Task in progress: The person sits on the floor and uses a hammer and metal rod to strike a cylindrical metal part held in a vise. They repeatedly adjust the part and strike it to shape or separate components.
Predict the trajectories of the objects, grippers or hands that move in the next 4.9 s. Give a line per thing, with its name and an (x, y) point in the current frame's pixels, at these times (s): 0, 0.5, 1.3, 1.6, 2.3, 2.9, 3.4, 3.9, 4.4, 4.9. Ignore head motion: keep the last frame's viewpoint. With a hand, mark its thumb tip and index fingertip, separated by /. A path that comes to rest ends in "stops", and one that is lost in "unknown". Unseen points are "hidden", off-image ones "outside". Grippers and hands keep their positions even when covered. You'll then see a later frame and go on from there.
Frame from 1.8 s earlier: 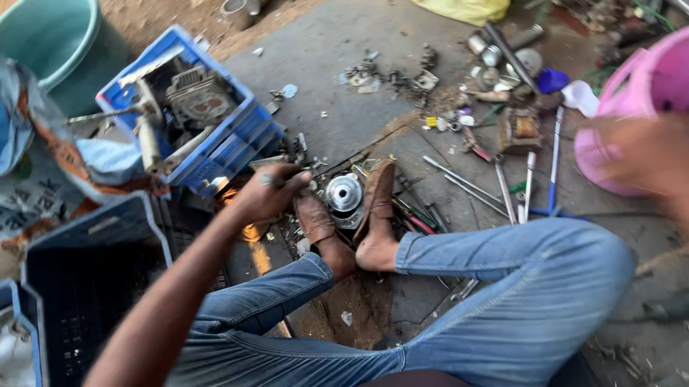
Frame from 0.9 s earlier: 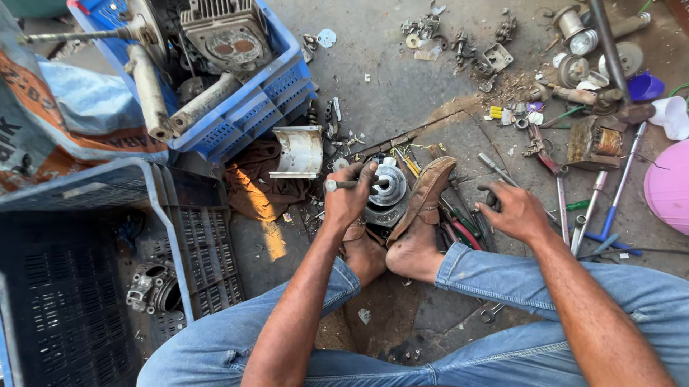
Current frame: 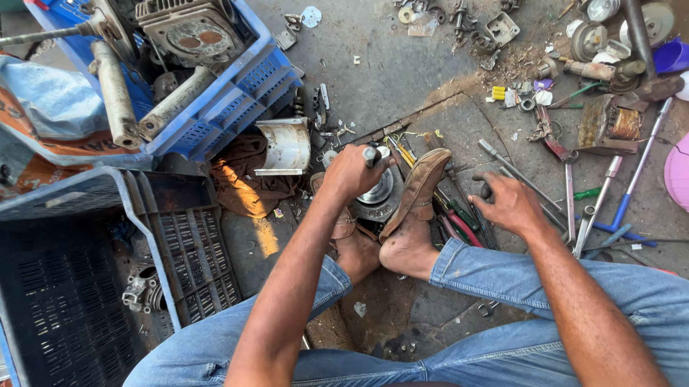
round finned aluminium pulley: (376, 185) (376, 185) (376, 185) (376, 185) (376, 185) (376, 185) (359, 185) (372, 176) (380, 243) (375, 259)
long hex-head steel rod: (370, 157) (372, 171) (371, 163) (372, 162) (369, 161) (289, 212) (258, 275) (258, 273) (323, 302) (326, 311)
left hand: (397, 159)/(379, 166) (391, 168)/(377, 166) (393, 150)/(379, 157) (394, 147)/(378, 157) (390, 144)/(385, 152) (318, 207)/(302, 193) (281, 272)/(266, 266) (277, 267)/(266, 251) (349, 294)/(333, 256) (352, 301)/(348, 272)
right hand: (472, 202)/(476, 179) (471, 206)/(476, 185) (475, 208)/(478, 188) (475, 206)/(479, 187) (475, 206)/(478, 185) (409, 215)/(409, 196) (369, 208)/(354, 167) (370, 200)/(377, 153) (425, 229)/(375, 213) (418, 267)/(372, 240)

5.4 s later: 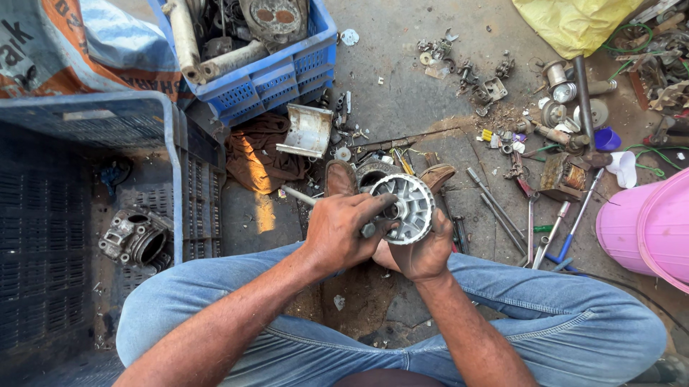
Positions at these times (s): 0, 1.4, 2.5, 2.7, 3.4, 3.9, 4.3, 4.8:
round finned aluminium pulley: (402, 210) (379, 178) stops
long hex-head steel rod: (368, 229) (318, 196) (364, 155) (366, 158) (376, 172) (375, 172) (368, 172) (353, 183)
left hand: (394, 229)/(394, 198) (361, 180)/(356, 181) (375, 129)/(372, 137) (377, 131)/(374, 138) (385, 148)/(387, 157) (388, 149)/(386, 168) (384, 149)/(379, 167) (345, 166)/(359, 176)
right hand: (444, 212)/(406, 192) (387, 195)/(404, 163) (406, 205)/(421, 188) (404, 209)/(419, 191) (504, 231)/(545, 207) (485, 204)/(519, 184) (472, 195)/(501, 178) (453, 160)/(466, 151)

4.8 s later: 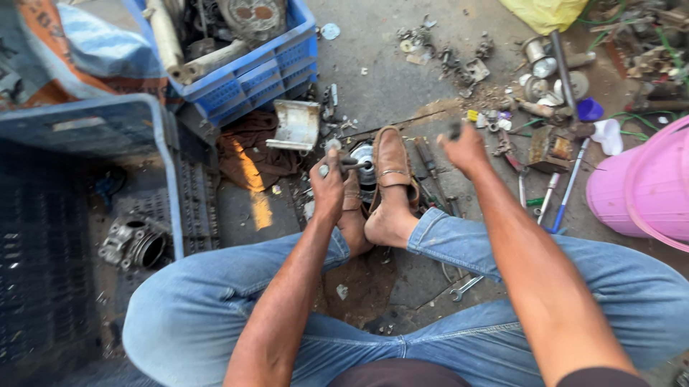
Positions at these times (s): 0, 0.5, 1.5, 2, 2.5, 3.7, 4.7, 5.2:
red-handled pliers: hidden hidden (447, 172) (451, 222) (356, 197) (290, 165) (291, 196) (332, 157)
left hand: (334, 151)/(349, 161) (340, 159)/(352, 161) (340, 157)/(353, 165) (347, 161)/(352, 158) (355, 162)/(355, 162) (363, 180)/(359, 169) (360, 175)/(363, 169) (370, 164)/(358, 147)
right hand: (439, 139)/(452, 129) (431, 205)/(439, 190) (434, 158)/(444, 153) (428, 201)/(429, 210) (368, 208)/(374, 176) (318, 171)/(326, 150) (301, 183)/(316, 164) (362, 155)/(367, 131)

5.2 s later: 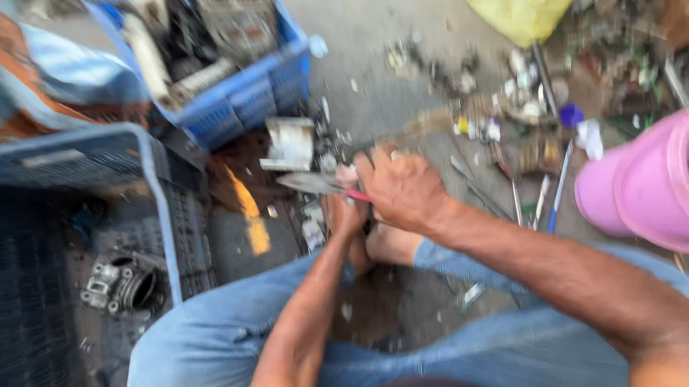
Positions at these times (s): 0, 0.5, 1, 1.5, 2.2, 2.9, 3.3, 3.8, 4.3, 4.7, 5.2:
round finned aluminium pulley: (366, 177) (366, 177) (366, 177) (366, 177) (366, 177) (366, 177) (366, 177) (366, 177) (374, 180) (366, 155) (354, 169)
long hex-head steel rod: hidden (361, 167) (386, 165) (380, 165) (354, 136) (369, 130) (385, 152) (408, 147) (463, 178) (437, 188) (437, 188)
red-handled pliers: (339, 189) (421, 149) (455, 137) (472, 137) (454, 157) (442, 170) (445, 172) (442, 198) stops
left hand: (368, 187)/(355, 171) (369, 168)/(360, 173) (384, 169)/(374, 172) (393, 159)/(378, 168) (379, 119)/(367, 129) (385, 123)/(371, 144) (396, 143)/(383, 156) (428, 129)/(431, 151) (361, 204)/(373, 153) (365, 181)/(355, 140) (319, 167)/(349, 149)
right hand: (370, 185)/(373, 161) (428, 167)/(437, 142) (445, 165)/(457, 148) (457, 156)/(469, 144) (450, 173)/(466, 162) (443, 188)/(458, 179) (442, 190)/(460, 181) (444, 166)/(449, 147) (459, 201)/(473, 199) (454, 191)/(471, 187) (446, 190)/(461, 180)

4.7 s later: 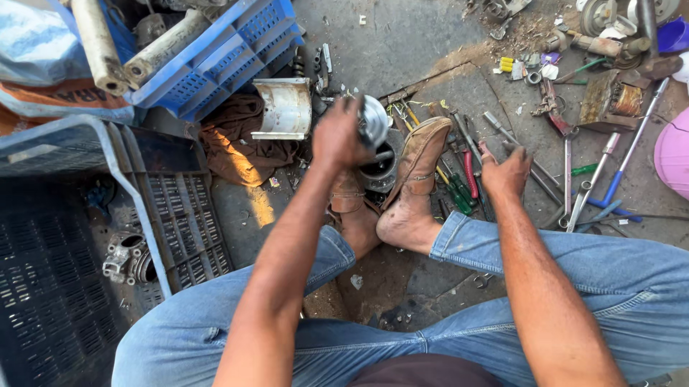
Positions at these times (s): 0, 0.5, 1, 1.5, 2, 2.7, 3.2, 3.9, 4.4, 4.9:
round finned aluminium pulley: (369, 121) (327, 176) (372, 195) (434, 177) outside outside outside outside outside outside
left hand: (370, 152)/(358, 100) (284, 173)/(329, 138) (322, 179)/(387, 148) (423, 194)/(418, 161) (521, 258)/(538, 188) (461, 211)/(471, 169) (443, 201)/(450, 163) (424, 190)/(429, 158) (398, 179)/(402, 152) (381, 163)/(385, 139)
right hand: (485, 156)/(509, 149) (474, 155)/(497, 142) (465, 163)/(484, 151) (431, 245)/(481, 202) outside outside outside outside outside outside

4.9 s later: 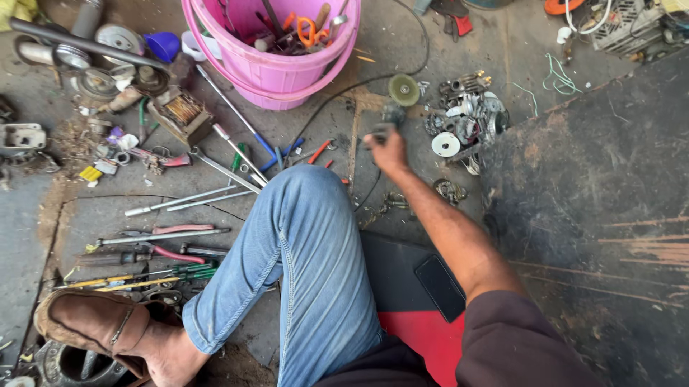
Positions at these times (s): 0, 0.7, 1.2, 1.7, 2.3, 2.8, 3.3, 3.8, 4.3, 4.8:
left hand: (96, 363)/(75, 347) outside unknown
right hand: (369, 139)/(376, 131) (200, 118)/(199, 101) outside (83, 168)/(81, 168) (83, 238)/(81, 231) (82, 252)/(79, 238) (85, 270)/(80, 258) (92, 288)/(81, 277) (91, 375)/(66, 359) outside

